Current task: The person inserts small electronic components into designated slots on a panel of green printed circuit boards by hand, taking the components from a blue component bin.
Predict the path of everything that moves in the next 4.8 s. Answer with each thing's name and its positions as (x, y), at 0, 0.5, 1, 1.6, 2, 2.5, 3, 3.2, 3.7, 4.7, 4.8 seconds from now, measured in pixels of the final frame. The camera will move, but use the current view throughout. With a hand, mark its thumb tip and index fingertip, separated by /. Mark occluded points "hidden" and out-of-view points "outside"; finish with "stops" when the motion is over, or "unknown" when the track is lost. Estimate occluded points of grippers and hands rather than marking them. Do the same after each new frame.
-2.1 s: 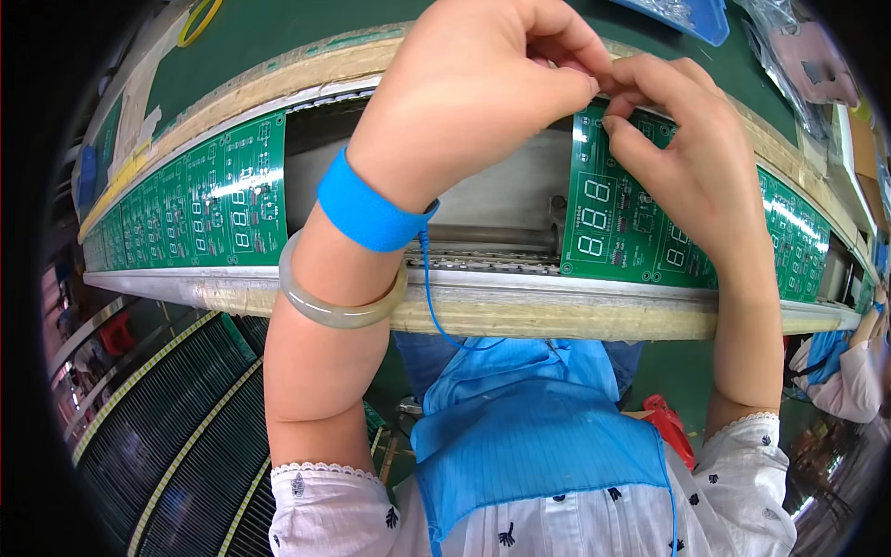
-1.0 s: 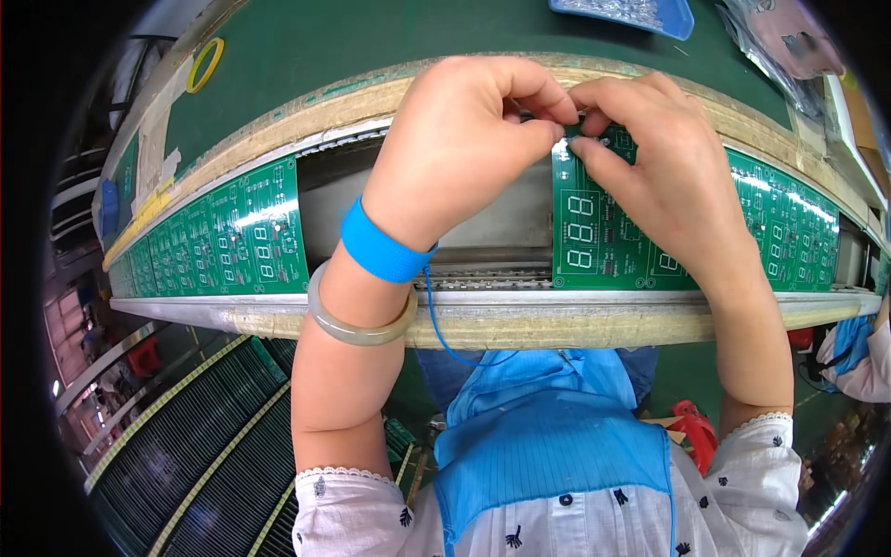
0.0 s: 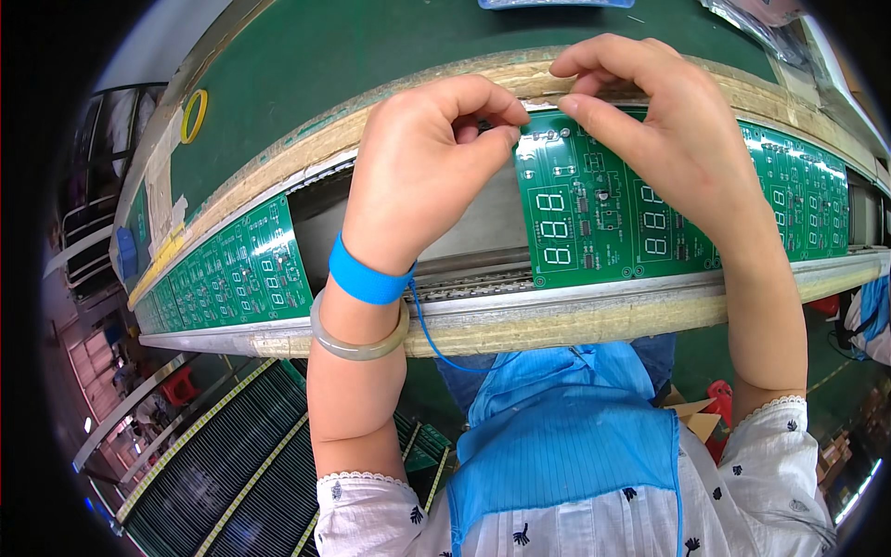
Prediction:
green circuit board panel: (738, 192) (738, 192) (738, 192) (738, 192) (738, 192) (758, 180) (796, 195) (825, 211) (860, 215) (878, 217) (878, 217)
left hand: (511, 135)/(515, 119) (511, 137)/(513, 122) (511, 136)/(514, 123) (491, 138)/(495, 127) (478, 135)/(481, 124) (430, 73)/(436, 63) (434, 74)/(437, 70) (434, 74)/(436, 70) (440, 77)/(441, 75) (451, 92)/(448, 87) (447, 97)/(444, 89)
right hand: (577, 103)/(566, 65) (576, 105)/(567, 69) (579, 105)/(569, 71) (549, 112)/(547, 97) (554, 84)/(545, 68) (445, 275)/(466, 222) (513, 237)/(554, 199) (584, 220)/(624, 197) (736, 176)/(750, 180) (748, 168)/(755, 174) (735, 166)/(743, 169)

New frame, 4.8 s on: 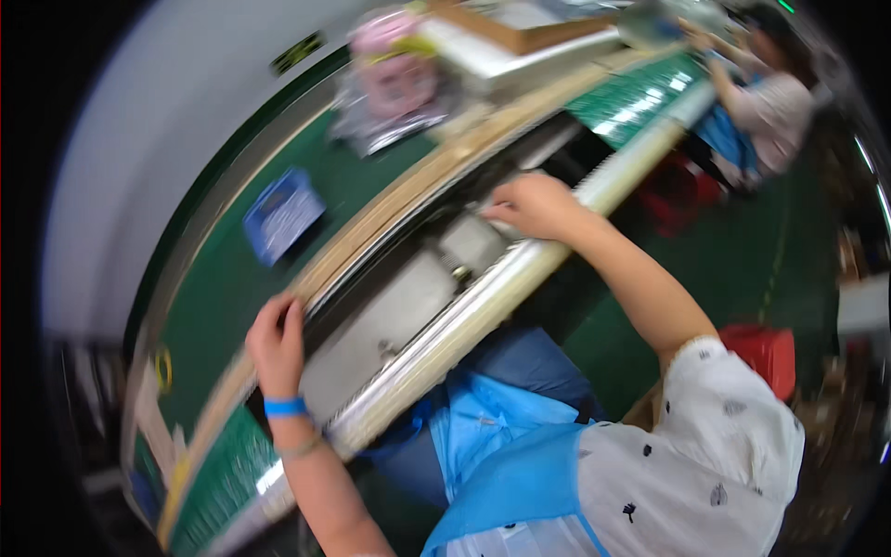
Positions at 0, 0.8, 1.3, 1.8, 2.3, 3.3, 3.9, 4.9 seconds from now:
green circuit board panel: (223, 480) (233, 460) (286, 391) (340, 353) stops
left hand: (297, 305)/(295, 300) (235, 462)/(236, 483) (333, 404)/(303, 423) (323, 270)/(313, 254) (304, 199)/(295, 203) (273, 222)/(270, 218) (348, 233)/(346, 227) (395, 218)/(392, 209)
right hand: (497, 209)/(512, 203) (529, 156)/(534, 154) (528, 163)/(535, 161) (431, 156)/(435, 145) (309, 187)/(308, 179) (297, 209)/(294, 198) (328, 176)/(321, 170) (432, 201)/(428, 200)

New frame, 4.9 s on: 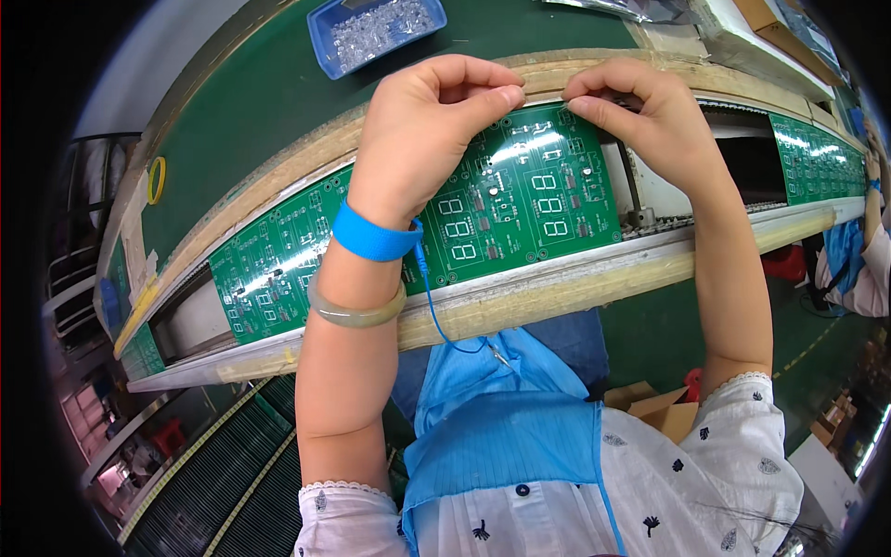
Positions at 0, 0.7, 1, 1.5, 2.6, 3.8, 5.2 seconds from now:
left hand: (516, 96)/(514, 82) (515, 100)/(513, 93) (512, 99)/(511, 93) (514, 102)/(510, 94) (534, 119)/(523, 114) (533, 120)/(521, 118) (367, 22)/(369, 12)
right hand: (574, 102)/(566, 95) (563, 118)/(562, 106) (563, 117)/(564, 108) (559, 120)/(563, 108) (564, 110)/(567, 109) unknown

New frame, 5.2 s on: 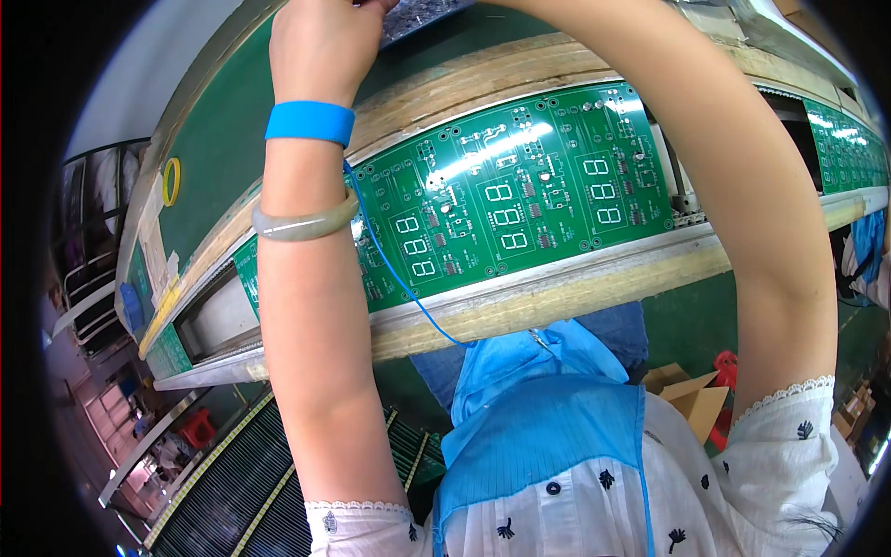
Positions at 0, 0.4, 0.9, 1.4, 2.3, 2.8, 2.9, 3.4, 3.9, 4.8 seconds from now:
small clear LED: hidden (539, 6) (561, 49) (568, 84) hidden hidden hidden hidden hidden hidden
left hand: (388, 1)/outside (494, 38)/(495, 32) (524, 69)/(520, 57) (522, 78)/(519, 69) (535, 95)/(540, 80) (545, 105)/(545, 79) (545, 106)/(542, 82) (544, 107)/(546, 87) (555, 109)/(557, 91) (394, 0)/outside
right hand: outside (540, 2)/outside (572, 48)/(556, 39) (588, 84)/(564, 62) (597, 99)/(563, 71) (592, 94)/(582, 79) (593, 94)/(582, 79) (587, 101)/(568, 57) (592, 43)/(587, 12) outside

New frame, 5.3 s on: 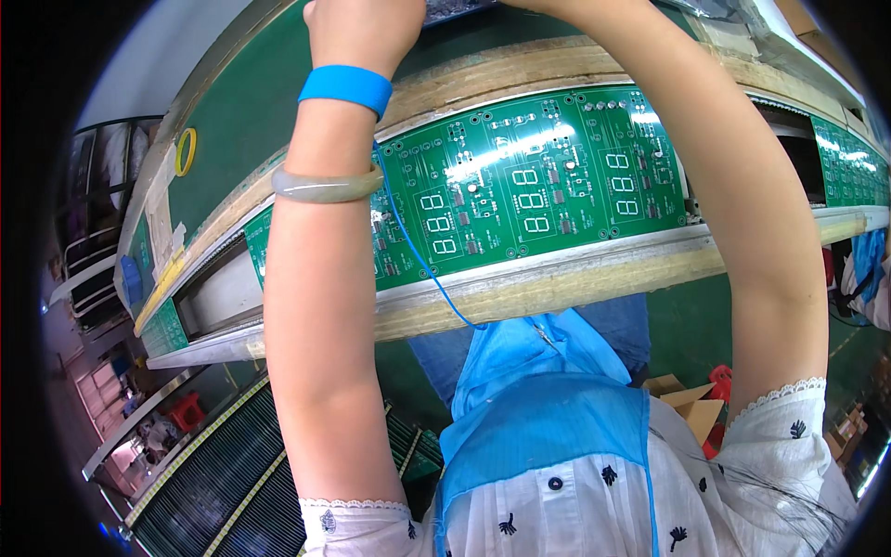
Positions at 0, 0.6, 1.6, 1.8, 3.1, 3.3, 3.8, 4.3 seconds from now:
small clear LED: hidden hidden (493, 26) (501, 38) (544, 90) hidden hidden hidden
left hand: outside outside (485, 39)/(483, 39) (479, 45)/(478, 44) (491, 69)/(489, 64) (497, 82)/(496, 74) (495, 87)/(487, 82) (492, 84)/(483, 83)
right hand: outside outside (516, 36)/(506, 20) (529, 46)/(521, 28) (565, 86)/(554, 72) (560, 97)/(558, 83) (549, 106)/(553, 106) (547, 116)/(554, 114)

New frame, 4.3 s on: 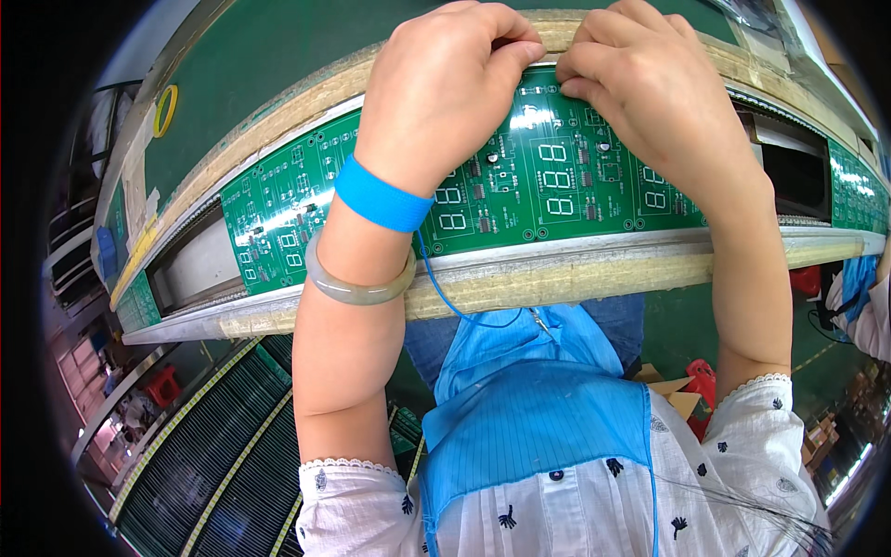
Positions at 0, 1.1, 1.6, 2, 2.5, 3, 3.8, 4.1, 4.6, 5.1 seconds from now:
small clear LED: hidden hidden hidden hidden hidden hidden outside (537, 21) (538, 52) hidden
small clear LED: hidden hidden hidden hidden hidden hidden hidden (492, 29) (489, 41) (504, 49)
left hand: (529, 47)/(518, 44) (543, 79)/(537, 71) (550, 83)/(541, 76) (550, 85)/(539, 79) (546, 40)/(537, 30) outside (471, 5)/outside (476, 31)/(490, 15) (475, 37)/(487, 23) (484, 49)/(489, 44)
right hand: (583, 90)/(590, 90) (605, 36)/(611, 39) (605, 34)/(612, 38) (607, 31)/(612, 31) outside outside outside (551, 19)/(530, 12) (556, 50)/(546, 31) (568, 76)/(527, 49)

